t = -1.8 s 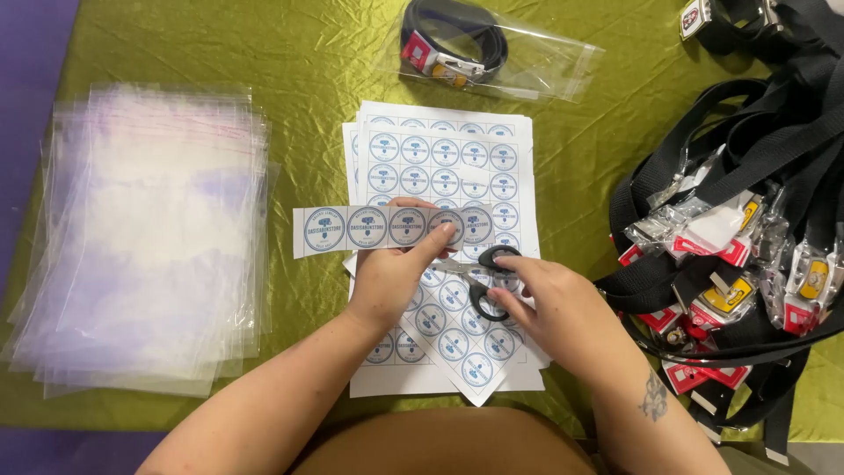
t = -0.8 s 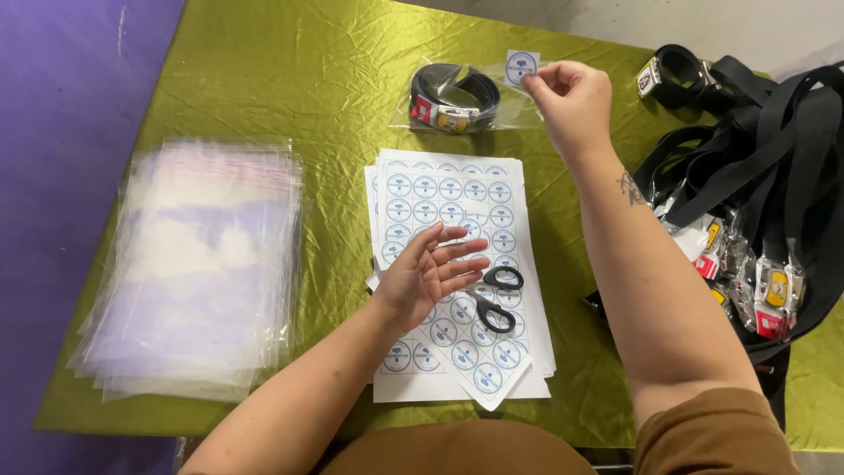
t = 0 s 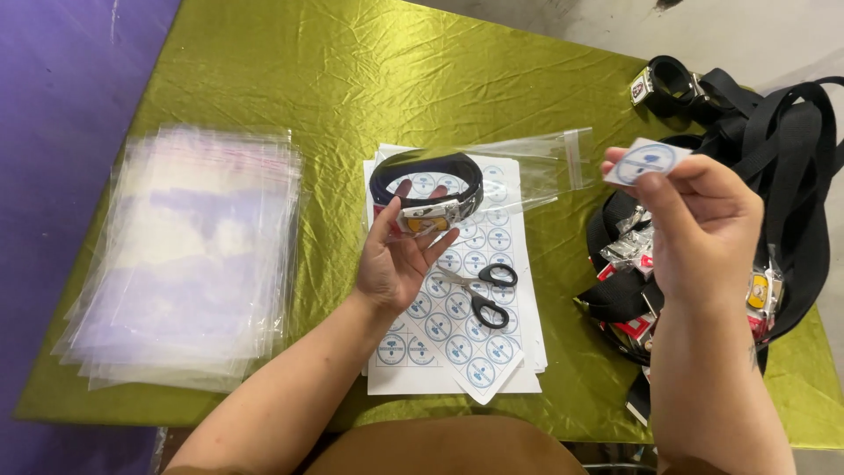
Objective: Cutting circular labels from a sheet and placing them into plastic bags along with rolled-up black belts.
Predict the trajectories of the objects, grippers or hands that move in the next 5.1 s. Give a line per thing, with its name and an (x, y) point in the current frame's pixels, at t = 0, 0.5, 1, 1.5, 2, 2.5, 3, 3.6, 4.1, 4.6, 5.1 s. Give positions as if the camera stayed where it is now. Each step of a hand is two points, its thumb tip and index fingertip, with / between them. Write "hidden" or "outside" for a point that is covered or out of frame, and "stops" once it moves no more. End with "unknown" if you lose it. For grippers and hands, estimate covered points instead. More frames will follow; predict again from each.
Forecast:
cut round blue logo label: (646, 162) (587, 197) (529, 249) (494, 266) (490, 265) (491, 255) (480, 244) (471, 249) (460, 251) stops
clear bag with rolled black belt: (429, 193) (458, 208) (471, 217) (476, 225) (475, 223) (476, 222) (478, 224) stops
left hand: (397, 203)/(409, 182) (424, 210)/(444, 199) (439, 216)/(461, 216) (451, 226)/(465, 221) (449, 223)/(463, 218) (422, 207)/(461, 205) (450, 229)/(470, 225) (472, 258)/(484, 229) (481, 267)/(486, 232) (493, 280)/(494, 237) (491, 277)/(493, 236)
right hand: (648, 179)/(659, 176) (602, 212)/(602, 211) (544, 258)/(539, 259) (510, 274)/(505, 265) (513, 272)/(511, 263) (515, 267)/(513, 260) (505, 254)/(504, 241) (494, 256)/(498, 249) (489, 258)/(487, 252) stops

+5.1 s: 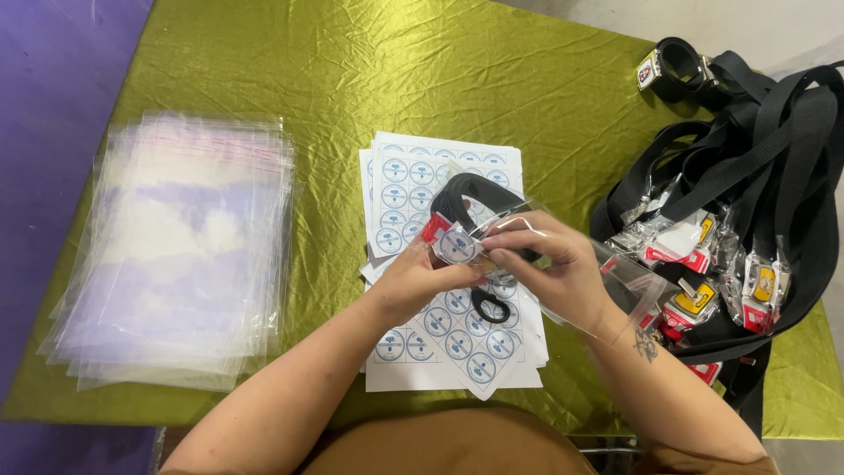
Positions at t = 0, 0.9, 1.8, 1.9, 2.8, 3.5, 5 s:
cut round blue logo label: (456, 245) (452, 240) (452, 235) (452, 235) (400, 207) (432, 219) hidden
clear bag with rolled black belt: (480, 222) (482, 220) (481, 218) (481, 218) (442, 179) (441, 168) (437, 215)
left hand: (493, 272)/(495, 228) (484, 269)/(489, 230) (413, 204)/(472, 217) (416, 213)/(469, 221) (358, 188)/(419, 162) (351, 234)/(393, 158) (416, 187)/(419, 166)
right hand: (491, 252)/(487, 245) (496, 257)/(479, 243) (498, 256)/(487, 227) (501, 257)/(487, 230) (574, 218)/(554, 198) (534, 195)/(530, 206) (502, 202)/(499, 203)

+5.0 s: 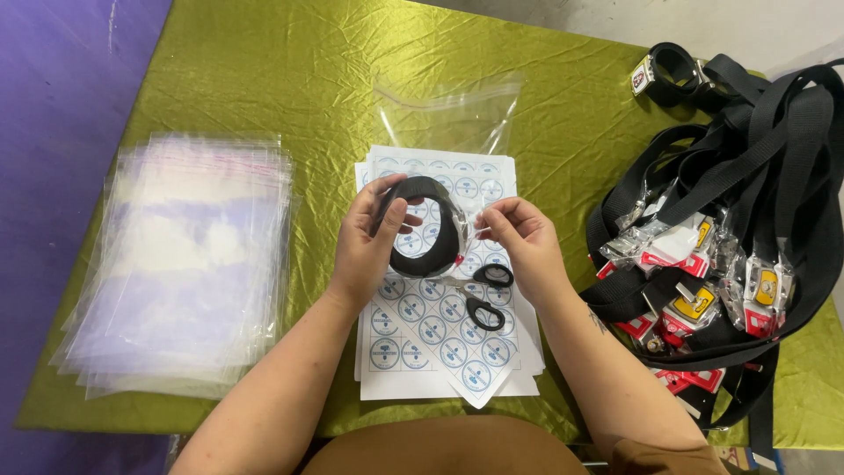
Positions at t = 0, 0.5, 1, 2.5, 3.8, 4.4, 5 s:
clear bag with rolled black belt: (423, 227) (439, 236) (439, 236) (442, 242) (444, 255) (455, 252) (434, 209)
left hand: (399, 201)/(404, 180) (425, 218)/(427, 187) (393, 196)/(401, 191) (390, 196)/(389, 201) (390, 229)/(388, 244) (363, 193)/(410, 184) (395, 194)/(413, 182)
right hand: (488, 212)/(486, 214) (510, 204)/(503, 203) (515, 205)/(508, 207) (535, 203)/(541, 189) (521, 220)/(511, 221) (533, 205)/(523, 208) (531, 209)/(511, 210)

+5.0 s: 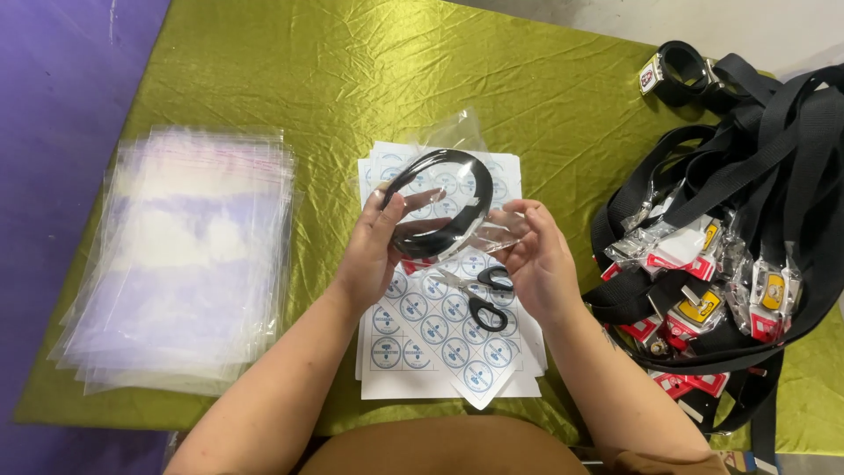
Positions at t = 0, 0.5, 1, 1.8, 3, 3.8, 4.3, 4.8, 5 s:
cut round blue logo label: hidden hidden hidden (447, 260) (434, 252) (238, 42) (223, 23) (214, 15) (210, 12)
clear bag with rolled black belt: (438, 207) (448, 231) (442, 230) (458, 215) (461, 219) (255, 3) outside outside outside
left hand: (399, 192)/(418, 179) (412, 200)/(425, 182) (409, 198)/(424, 185) (414, 203)/(434, 202) (416, 202)/(423, 207) outside outside outside (306, 26)/outside
right hand: (536, 209)/(516, 209) (505, 216)/(495, 199) (500, 216)/(481, 207) (511, 216)/(500, 211) (501, 212)/(493, 206) (494, 220)/(485, 203) (491, 220)/(481, 206) stops

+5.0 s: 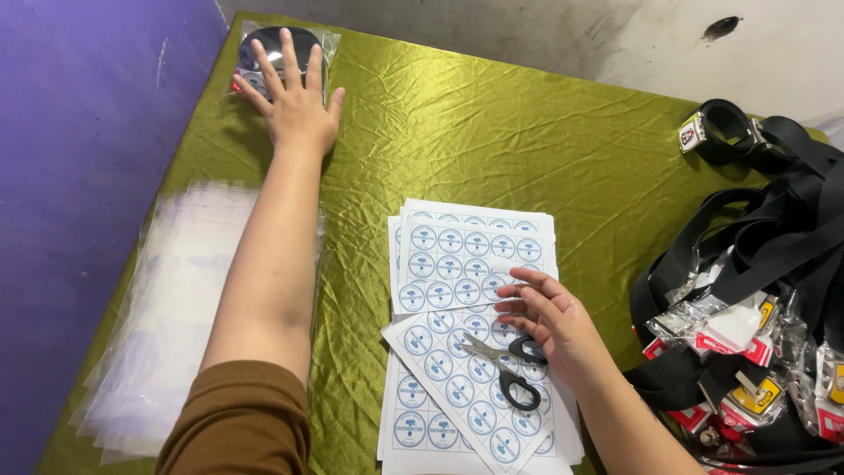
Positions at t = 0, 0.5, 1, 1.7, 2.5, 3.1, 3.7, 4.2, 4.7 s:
cut round blue logo label: (253, 74) (244, 67) (248, 75) (258, 95) stops
clear bag with rolled black belt: (281, 63) (279, 42) (294, 89) stops
black belt with white and red crest buckle: hidden hidden hidden hidden (691, 256) (571, 254) (528, 259) (308, 202) (240, 111)
left hand: (343, 87)/(315, 44) (319, 78)/(306, 40) (313, 61)/(273, 21) (468, 309)/(458, 252) (509, 314)/(505, 251) (553, 296)/(552, 213) (545, 283)/(546, 264) (366, 248)/(364, 206) (295, 153)/(243, 130)
right hand: (526, 290)/(511, 275) (524, 291)/(510, 275) (526, 291)/(511, 274) (539, 337)/(535, 300) (744, 265)/(730, 261) (622, 264)/(618, 258) (711, 213)/(705, 209) (742, 215)/(739, 203) (721, 237)/(684, 211)

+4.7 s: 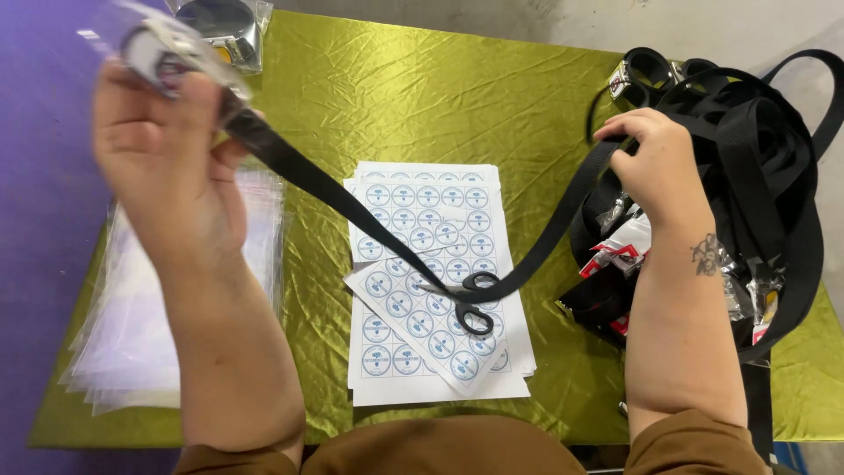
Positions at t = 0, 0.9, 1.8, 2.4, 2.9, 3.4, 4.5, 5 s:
black belt with white and red crest buckle: (169, 59) (435, 169) (420, 210) (417, 222) (418, 224) (417, 226) (329, 194) (410, 211)
left hand: (209, 75)/(165, 62) (424, 198)/(436, 138) (407, 182)/(414, 187) (392, 180)/(413, 193) (390, 185)/(418, 186) (396, 188)/(424, 189) (307, 149)/(337, 150) (419, 198)/(428, 197)
right hand: (629, 158)/(597, 140) (512, 202)/(489, 197) (518, 193)/(494, 195) (515, 195)/(488, 208) (515, 197)/(486, 210) (513, 206)/(491, 212) (513, 225)/(496, 225) (489, 214)/(468, 230)

